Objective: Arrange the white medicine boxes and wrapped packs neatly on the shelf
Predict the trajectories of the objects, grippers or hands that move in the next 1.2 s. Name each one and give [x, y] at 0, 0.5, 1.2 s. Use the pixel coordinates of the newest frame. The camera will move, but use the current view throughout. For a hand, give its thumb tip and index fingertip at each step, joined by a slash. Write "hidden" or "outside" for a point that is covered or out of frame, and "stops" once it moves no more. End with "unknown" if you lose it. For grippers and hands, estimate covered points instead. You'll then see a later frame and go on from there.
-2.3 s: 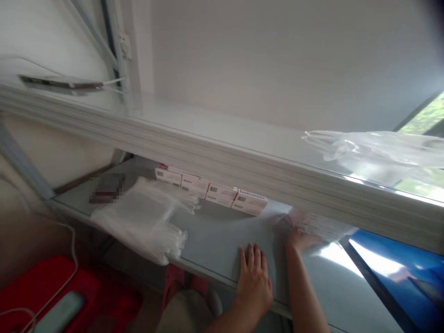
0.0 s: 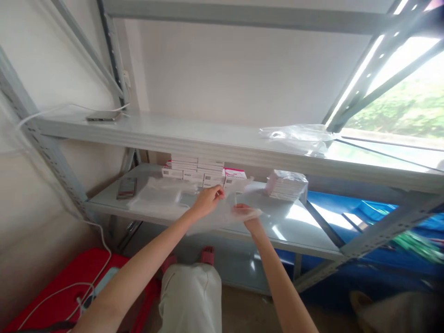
clear plastic bag: [223, 211] [233, 206] [223, 221]
left hand: [220, 195]/[223, 196] [224, 203]/[224, 184] [215, 192]/[219, 185]

